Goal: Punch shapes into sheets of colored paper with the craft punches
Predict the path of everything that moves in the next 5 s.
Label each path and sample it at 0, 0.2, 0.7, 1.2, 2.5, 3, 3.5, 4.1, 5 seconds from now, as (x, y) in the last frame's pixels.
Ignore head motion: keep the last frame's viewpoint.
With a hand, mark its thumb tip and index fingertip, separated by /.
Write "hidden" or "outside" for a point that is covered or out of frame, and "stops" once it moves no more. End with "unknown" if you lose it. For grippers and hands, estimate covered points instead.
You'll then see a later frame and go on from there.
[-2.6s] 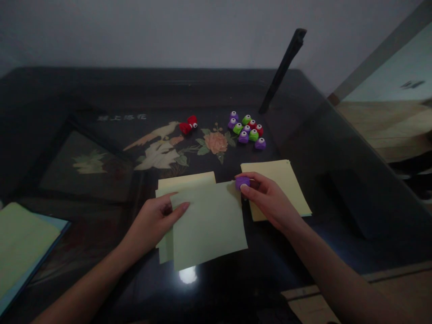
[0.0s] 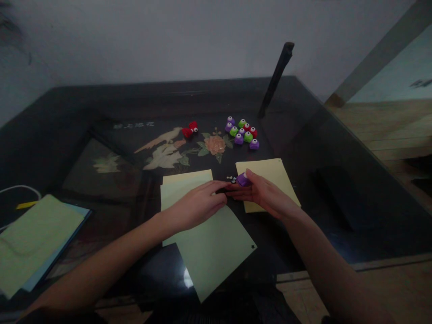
purple craft punch: (243, 179) (243, 181) (265, 160) (267, 135) (258, 138) stops
light green paper sheet: (215, 245) (216, 244) (212, 229) (219, 215) (272, 182) (266, 185) stops
light green paper sheet: (182, 194) (182, 194) (182, 194) (182, 194) (182, 194) (182, 194) (182, 194) (182, 194) (188, 208)
left hand: (224, 203)/(225, 206) (221, 202)/(224, 206) (208, 190)/(211, 194) (203, 175)/(202, 176) (244, 162)/(251, 156) (255, 210)/(262, 200) (257, 206)/(263, 202) (216, 188)/(222, 183) (176, 200)/(169, 186)
right hand: (243, 171)/(234, 181) (242, 172)/(235, 181) (270, 159)/(265, 152) (263, 134)/(265, 131) (287, 168)/(286, 164) (280, 173)/(282, 168) (277, 166)/(274, 159) (277, 165)/(275, 160) (228, 163)/(224, 165)

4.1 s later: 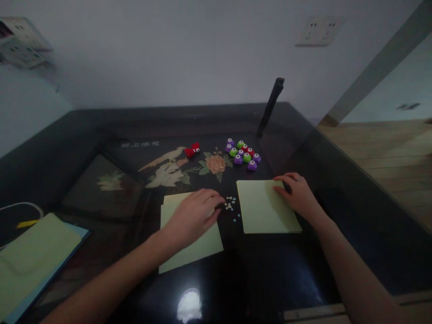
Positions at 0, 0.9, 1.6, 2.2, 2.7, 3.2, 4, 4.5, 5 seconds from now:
red craft punch: (190, 153) (190, 153) (192, 157) (233, 194) (237, 200) (234, 201) stops
light green paper sheet: (194, 239) (191, 228) (190, 234) (186, 236) (193, 241) (194, 243) stops
left hand: (216, 210)/(223, 204) (175, 221)/(170, 206) (171, 218)/(169, 211) (175, 205)/(173, 208) (178, 205)/(180, 204) (180, 206)/(179, 211) (181, 207)/(167, 219) (180, 208)/(168, 219) (180, 209)/(174, 216)
right hand: (276, 186)/(274, 180) (228, 183)/(224, 185) (197, 161)/(190, 162) (232, 197)/(232, 187) (233, 201)/(232, 195) (234, 197)/(226, 198) (230, 203)/(228, 203) stops

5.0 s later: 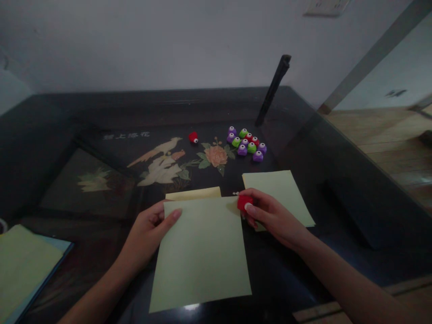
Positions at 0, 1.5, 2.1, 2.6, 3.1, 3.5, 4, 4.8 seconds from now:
right hand: (241, 205)/(237, 202) (237, 208)/(233, 206) (235, 210)/(232, 207) (236, 210)/(233, 206) (236, 210)/(232, 206) (235, 209)/(232, 204) (234, 203)/(230, 200) (241, 196)/(234, 194)

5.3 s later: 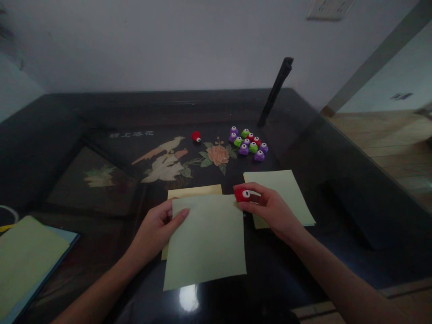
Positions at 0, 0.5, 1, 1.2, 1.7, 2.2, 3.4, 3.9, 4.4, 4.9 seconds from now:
red craft punch: (242, 194) (249, 186) (260, 190) (264, 194) (269, 201) (267, 206) (269, 213) (269, 212) (273, 211) (269, 216)
light green paper sheet: (206, 238) (205, 238) (204, 237) (206, 237) (214, 247) (212, 253) (219, 257) (220, 260) (222, 264) (222, 266)
left hand: (191, 212)/(181, 220) (191, 211)/(185, 215) (189, 210)/(181, 214) (188, 210)/(186, 207) (191, 222)/(187, 216) (234, 208)/(243, 199) (245, 213)/(245, 216) (242, 216)/(244, 217) (234, 204)/(239, 206) (234, 198)/(235, 197)
right hand: (237, 203)/(235, 189) (244, 194)/(241, 184) (254, 190)/(252, 186) (249, 194)/(251, 196) (251, 202)/(254, 203) (248, 210)/(252, 213) (248, 215)/(251, 217) (246, 215)/(250, 217) (250, 216)/(256, 219) (248, 221)/(253, 225)

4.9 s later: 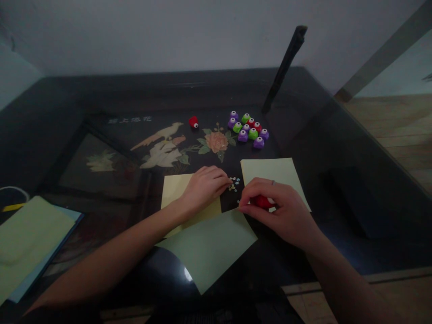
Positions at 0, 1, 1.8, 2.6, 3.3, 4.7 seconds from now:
red craft punch: (262, 202) (253, 143) (245, 138) stops
light green paper sheet: (209, 247) (208, 221) (208, 206) (277, 183) (274, 185) (274, 189)
left hand: (229, 185)/(230, 184) (202, 187)/(208, 189) (194, 172)/(204, 169) (245, 233)/(252, 229) (248, 238)/(258, 227) (250, 250)/(257, 223)
right hand: (238, 206)/(242, 210) (246, 150)/(248, 143) (238, 144)/(237, 140) (300, 171)/(303, 168) (293, 175)/(292, 165) (278, 165)/(280, 161)

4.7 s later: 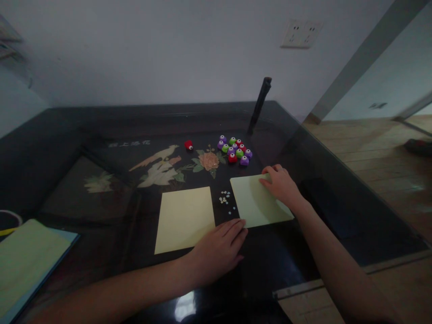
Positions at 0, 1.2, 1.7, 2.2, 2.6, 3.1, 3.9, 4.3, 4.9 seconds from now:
red craft punch: (189, 145) (189, 145) (189, 145) (197, 143) (231, 180) (227, 201) (231, 191) (240, 183) (236, 189)
yellow paper sheet: (186, 218) (186, 218) (187, 209) (186, 212) (194, 221) (203, 234) (202, 217) (195, 213) (194, 217)
left hand: (242, 259)/(247, 232) (180, 209)/(176, 193) (171, 196)/(173, 191) (169, 189)/(173, 192) (175, 193)/(179, 199) (183, 204)/(189, 207) (184, 198)/(190, 190) (185, 197)/(185, 205) (183, 200)/(183, 209)
right hand: (262, 179)/(263, 175) (247, 177)/(244, 178) (190, 148)/(190, 142) (190, 147)/(193, 141) (227, 182)/(227, 181) (224, 207)/(218, 194) (229, 192)/(226, 185) (239, 183)/(235, 179) (235, 188)/(230, 184)

